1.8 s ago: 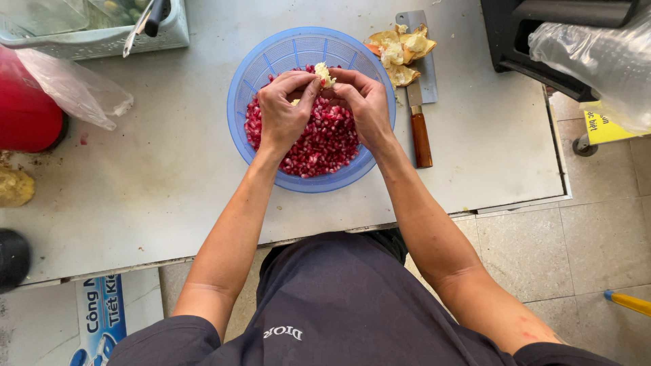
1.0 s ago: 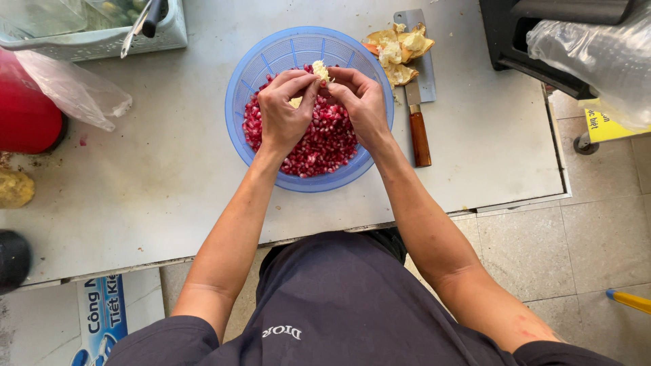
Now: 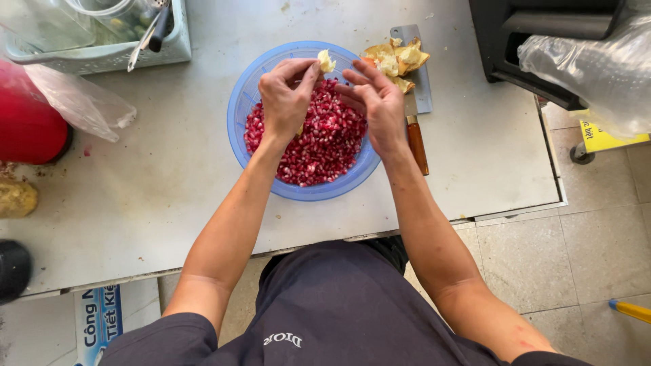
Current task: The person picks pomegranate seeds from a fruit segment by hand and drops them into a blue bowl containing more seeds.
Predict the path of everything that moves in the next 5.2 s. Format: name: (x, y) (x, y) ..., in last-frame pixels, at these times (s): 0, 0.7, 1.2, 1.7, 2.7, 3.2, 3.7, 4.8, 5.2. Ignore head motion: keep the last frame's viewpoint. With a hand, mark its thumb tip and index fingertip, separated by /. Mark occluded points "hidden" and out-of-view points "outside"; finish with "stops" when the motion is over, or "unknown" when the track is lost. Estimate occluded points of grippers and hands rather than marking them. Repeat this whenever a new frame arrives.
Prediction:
pale pomegranate pith piece: (325, 61) (383, 77) (381, 69) stops
left hand: (315, 67)/(317, 62) (373, 74)/(381, 46) (305, 80)/(302, 74) (306, 79)/(304, 77) (316, 78)/(327, 83) (314, 84)/(318, 74) (322, 82)/(320, 60) (333, 108)/(333, 97) (333, 102)/(331, 92)
right hand: (360, 86)/(355, 63) (405, 70)/(413, 44) (340, 96)/(338, 94) (341, 107)/(332, 102) (330, 87)/(327, 70) (333, 82)/(330, 78) (335, 73)/(334, 80) (344, 97)/(343, 94) (336, 91)/(340, 92)

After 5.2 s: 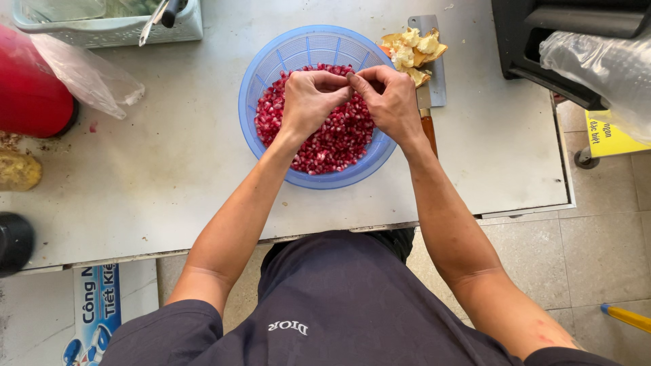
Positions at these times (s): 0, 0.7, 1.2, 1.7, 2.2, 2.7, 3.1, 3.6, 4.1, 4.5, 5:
pomegranate segment with red seeds: hidden (306, 103) (307, 79) (318, 77) (320, 78) (336, 74) (339, 79) (339, 82) (330, 77) (300, 73) (293, 70)
yellow pomegranate rind piece: hidden hidden hidden hidden hidden hidden hidden hidden (353, 83) (409, 49) hidden
left hand: (349, 88)/(347, 78) (314, 126)/(313, 90) (290, 67)/(306, 62) (302, 62)/(312, 57) (302, 67)/(319, 61) (324, 63)/(343, 54) (330, 50)/(331, 60) (331, 51)/(334, 60) (344, 85)/(355, 68) (307, 64)/(312, 47) (286, 52)/(319, 56)
right hand: (353, 77)/(356, 79) (412, 60)/(414, 34) (339, 70)/(332, 66) (341, 77)/(337, 67) (363, 63)/(362, 63) (354, 70)/(346, 72) (346, 71)/(341, 72) (351, 80)/(346, 63) (365, 78)/(356, 69) (403, 41)/(404, 29) (347, 72)/(349, 71)

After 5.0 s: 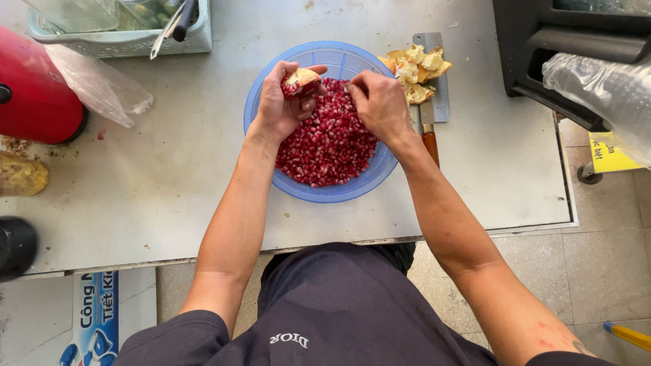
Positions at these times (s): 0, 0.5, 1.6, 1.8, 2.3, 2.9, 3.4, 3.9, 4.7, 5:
pomegranate segment with red seeds: (301, 82) (311, 83) (326, 87) (327, 86) (331, 88) (334, 86) (346, 84) (339, 84) (337, 87) (339, 91)
yellow pomegranate rind piece: hidden hidden hidden hidden hidden hidden hidden (354, 80) (422, 59) hidden
left hand: (294, 65)/(325, 69) (305, 74)/(327, 79) (309, 72)/(335, 88) (308, 74)/(339, 84) (314, 75)/(341, 93) (310, 54)/(356, 90) (327, 49)/(342, 82) (333, 61)/(342, 76) (329, 65)/(338, 80) (330, 69)/(340, 87)
right hand: (352, 84)/(354, 83) (344, 79)/(344, 66) (339, 86)/(339, 81) (336, 90)/(335, 85) (352, 76)/(352, 73) (395, 64)/(399, 52) (367, 69)/(357, 77) (365, 68)/(349, 81) (407, 43)/(418, 36) (344, 82)/(347, 77)

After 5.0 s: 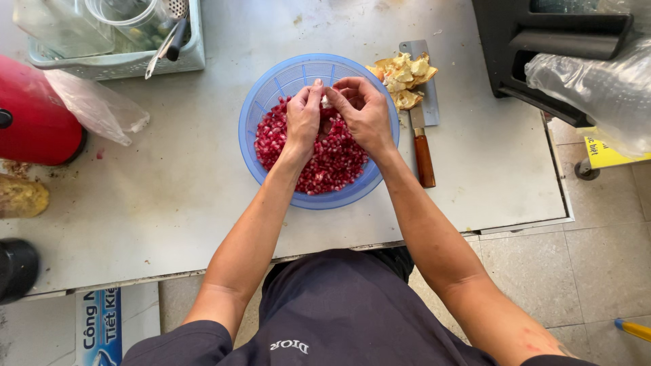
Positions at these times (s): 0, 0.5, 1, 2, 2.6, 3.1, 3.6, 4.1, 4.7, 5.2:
pomegranate segment with red seeds: (327, 103) (325, 104) (322, 91) (314, 95) (318, 95) (317, 94) (321, 97) (330, 98) (330, 99) (318, 99)
small orange rind piece: hidden hidden hidden (391, 67) (401, 21) stops
left hand: (317, 82)/(328, 98) (320, 82)/(320, 88) (312, 82)/(320, 78) (299, 77)/(316, 76) (300, 82)/(311, 76) (298, 81)/(310, 75) (305, 81)/(318, 77) (317, 87)/(329, 86) (317, 80)/(336, 76) (305, 82)/(322, 82)
right hand: (330, 94)/(334, 89) (340, 93)/(330, 89) (325, 99)/(327, 93) (399, 62)/(399, 53) (327, 95)/(326, 95) (329, 94)/(328, 97) (340, 85)/(332, 92) (338, 86)/(339, 89) (353, 83)/(354, 83) (328, 87)/(325, 89)

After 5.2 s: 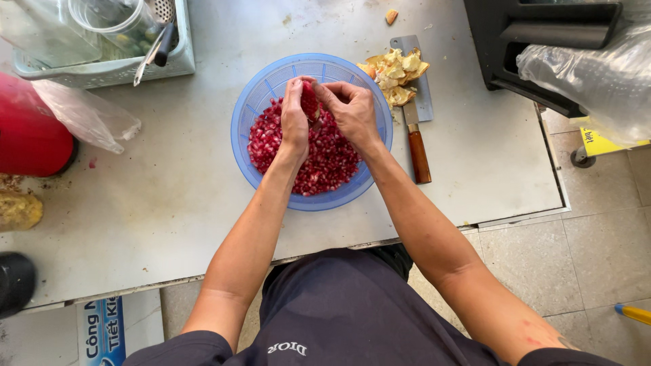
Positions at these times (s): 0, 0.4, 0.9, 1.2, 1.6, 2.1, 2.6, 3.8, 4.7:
pomegranate segment with red seeds: (309, 100) (314, 101) (316, 102) (316, 103) (314, 100) (306, 96) (323, 89) (325, 85) (320, 79)
left hand: (296, 83)/(312, 82) (301, 84)/(319, 86) (303, 85)/(322, 90) (304, 81)/(314, 90) (299, 77)/(310, 101) (287, 74)/(307, 92) (311, 82)/(320, 77) (316, 83)/(318, 71) (318, 85)/(311, 66)
right hand: (318, 87)/(316, 89) (322, 85)/(319, 91) (321, 87)/(316, 86) (331, 82)/(322, 79) (320, 89)/(316, 91) (328, 82)/(318, 86) (334, 77)/(331, 77) (345, 74)/(335, 67) (336, 75)/(330, 74)

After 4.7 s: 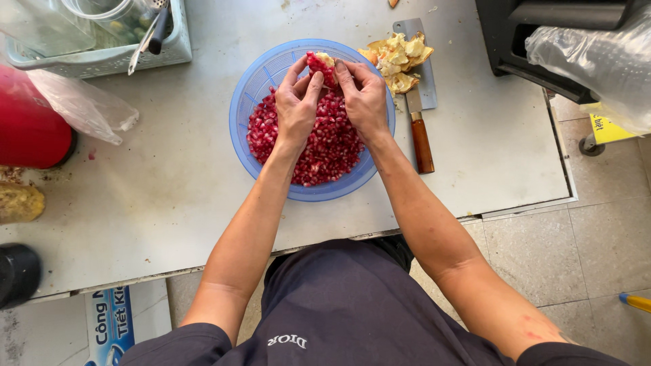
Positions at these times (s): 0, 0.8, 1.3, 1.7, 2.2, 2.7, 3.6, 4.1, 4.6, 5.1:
pomegranate segment with red seeds: (321, 68) (320, 69) (318, 69) (326, 65) (327, 66) (328, 69) (314, 82) (318, 70) (323, 73) (329, 76)
left hand: (319, 74)/(312, 54) (320, 77)/(310, 52) (322, 79)/(306, 48) (326, 77)/(319, 54) (326, 79)/(325, 57) (327, 79)/(324, 58) (299, 60)/(315, 82) (325, 77)/(311, 54) (314, 68)/(316, 64) (326, 80)/(324, 67)
right hand: (337, 63)/(332, 62) (340, 68)/(333, 64) (336, 66)/(333, 64) (332, 66)/(330, 60) (336, 67)/(332, 63) (342, 64)/(335, 65) (323, 78)/(325, 56) (331, 71)/(329, 62) (333, 69)/(331, 59) (337, 66)/(335, 63)

